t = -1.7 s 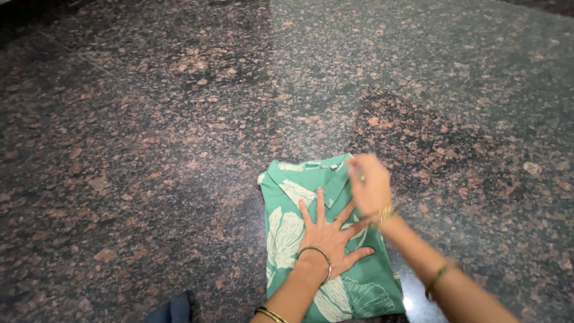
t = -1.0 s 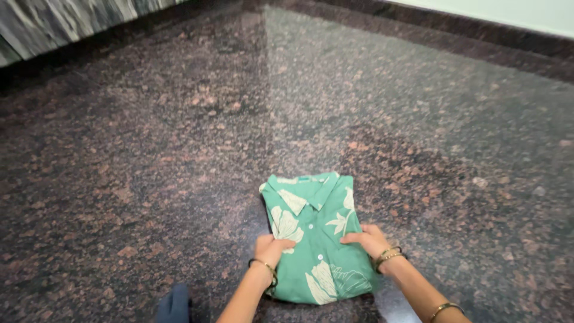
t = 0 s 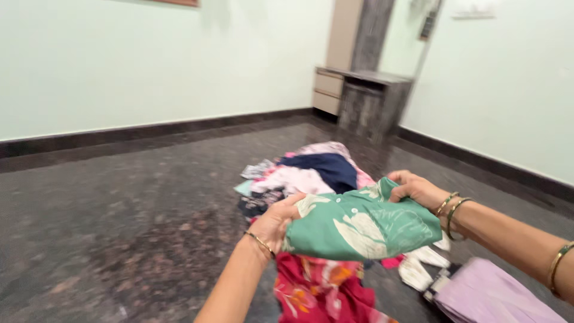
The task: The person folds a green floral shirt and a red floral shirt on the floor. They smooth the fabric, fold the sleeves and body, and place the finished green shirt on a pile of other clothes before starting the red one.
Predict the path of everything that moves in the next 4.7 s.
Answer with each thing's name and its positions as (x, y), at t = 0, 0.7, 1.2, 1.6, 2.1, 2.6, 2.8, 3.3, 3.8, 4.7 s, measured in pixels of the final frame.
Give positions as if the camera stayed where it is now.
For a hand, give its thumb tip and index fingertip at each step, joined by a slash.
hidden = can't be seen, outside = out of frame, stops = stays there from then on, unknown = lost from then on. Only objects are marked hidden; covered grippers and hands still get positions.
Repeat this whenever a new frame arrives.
green floral shirt: (361, 226) (552, 256) (522, 315) (547, 308) (543, 298) (500, 320) (501, 306) (501, 306) (501, 306) hidden
red floral shirt: (323, 292) (323, 292) (323, 292) (323, 292) (323, 292) (323, 292) (323, 292) (323, 292) (350, 242) (277, 188)
left hand: (300, 217)/(314, 196) (477, 227)/(492, 206) (476, 298)/(478, 317) (524, 290)/(522, 280) (479, 262)/(485, 252) (449, 280)/(441, 263) (470, 280)/(464, 259) (462, 309)/(467, 287) (334, 264)/(315, 234) (242, 215)/(227, 204)
right hand: (389, 200)/(380, 182) outside outside outside outside/(550, 318) outside outside (501, 318)/(510, 304) (373, 268)/(373, 257) (242, 188)/(239, 174)

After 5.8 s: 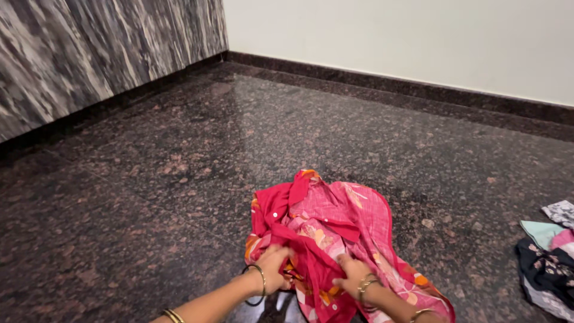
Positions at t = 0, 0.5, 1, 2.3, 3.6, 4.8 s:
red floral shirt: (330, 242) (319, 237) (300, 200) (365, 230) (326, 241) (329, 238)
left hand: (288, 287)/(294, 260) (224, 223)/(232, 234) (137, 167)/(170, 160) (283, 255)/(288, 255) (269, 277)/(268, 227) (289, 228)/(282, 186)
right hand: (334, 275)/(335, 262) (313, 275)/(317, 240) (414, 173)/(408, 162) (416, 176)/(406, 174) (309, 189)/(309, 200) (348, 177)/(338, 173)

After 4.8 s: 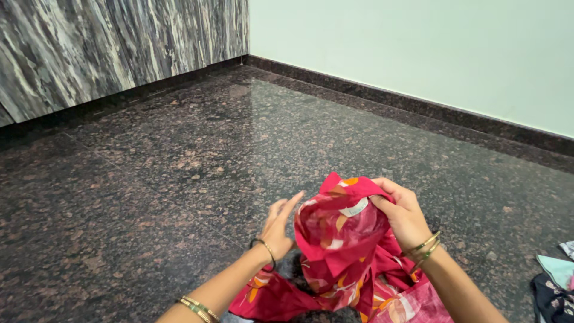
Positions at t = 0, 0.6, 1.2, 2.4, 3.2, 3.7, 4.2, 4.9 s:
red floral shirt: (348, 256) (365, 189) (373, 135) (364, 265) (349, 308) (349, 307) (361, 295) (381, 243)
left hand: (303, 240)/(301, 197) (328, 98)/(348, 98) (270, 36)/(279, 26) (301, 207)/(303, 211) (302, 244)/(304, 242) (303, 246)/(307, 255) (300, 224)/(303, 226) (307, 177)/(304, 174)
right hand: (372, 196)/(361, 190) (415, 175)/(419, 172) (486, 115)/(486, 75) (466, 222)/(453, 219) (436, 299)/(431, 293) (438, 304)/(435, 299) (459, 287)/(455, 280) (487, 219)/(489, 216)

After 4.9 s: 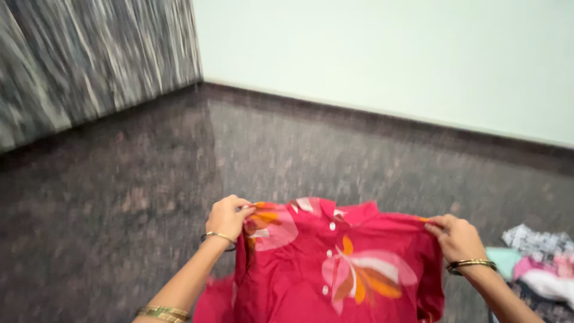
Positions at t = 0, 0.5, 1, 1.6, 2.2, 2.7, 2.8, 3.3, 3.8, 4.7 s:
red floral shirt: (334, 267) (353, 66) (409, 59) outside outside (311, 60) (311, 85) outside (313, 188) (321, 218)
left hand: (253, 209)/(250, 206) outside outside outside unknown
right hand: (429, 228)/(432, 224) outside outside unknown

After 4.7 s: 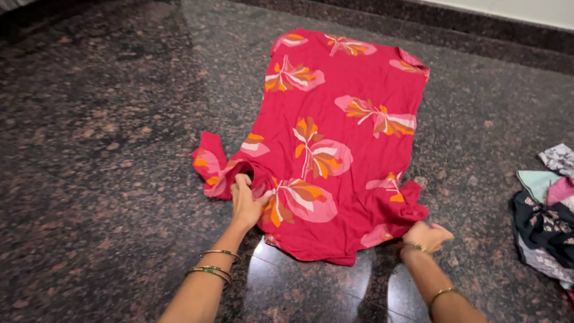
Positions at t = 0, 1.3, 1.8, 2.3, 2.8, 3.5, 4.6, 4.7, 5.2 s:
red floral shirt: (334, 144) (328, 163) (246, 186) (244, 190) (245, 188) (232, 199) (222, 238) (223, 236) (226, 226)
left hand: (269, 194)/(246, 180) (194, 202)/(193, 165) (96, 217)/(68, 183) (224, 288)/(218, 252) (176, 278)/(143, 260) (110, 306)/(85, 282) outside outside outside
right hand: (419, 221)/(434, 223) (344, 281)/(345, 274) (160, 320)/(149, 304) (349, 222)/(344, 224) (349, 199)/(376, 198) (365, 218)/(388, 206) (215, 288)/(229, 284) (215, 236)/(214, 236) outside/(261, 300)

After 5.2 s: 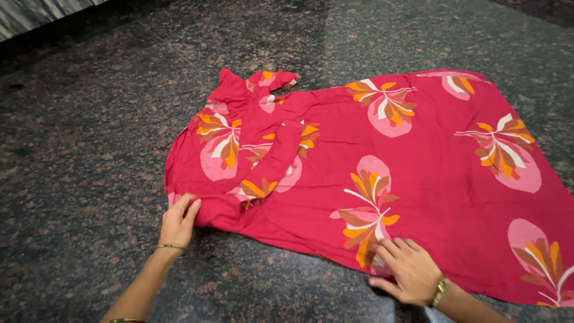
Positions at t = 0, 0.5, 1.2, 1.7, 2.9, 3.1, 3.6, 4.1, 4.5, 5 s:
red floral shirt: (363, 175) (358, 157) (353, 155) (340, 150) (337, 145) (340, 147) (340, 148) (354, 155) (354, 155) (336, 162)
left hand: (198, 203)/(197, 202) (200, 138)/(206, 137) (217, 172)/(202, 155) (212, 181)/(205, 167) (194, 173)/(190, 177) (179, 176)/(172, 181) (183, 195)/(174, 187) (252, 191)/(224, 169) (268, 193)/(255, 162) (364, 185)/(369, 174)
right hand: (374, 277)/(374, 249) (397, 199)/(386, 193) (364, 177)/(364, 171) (316, 84)/(312, 86) (329, 176)/(327, 161) (322, 180)/(328, 163) (325, 181)/(332, 173) (287, 217)/(274, 184) (432, 237)/(440, 204) (494, 229)/(492, 211)

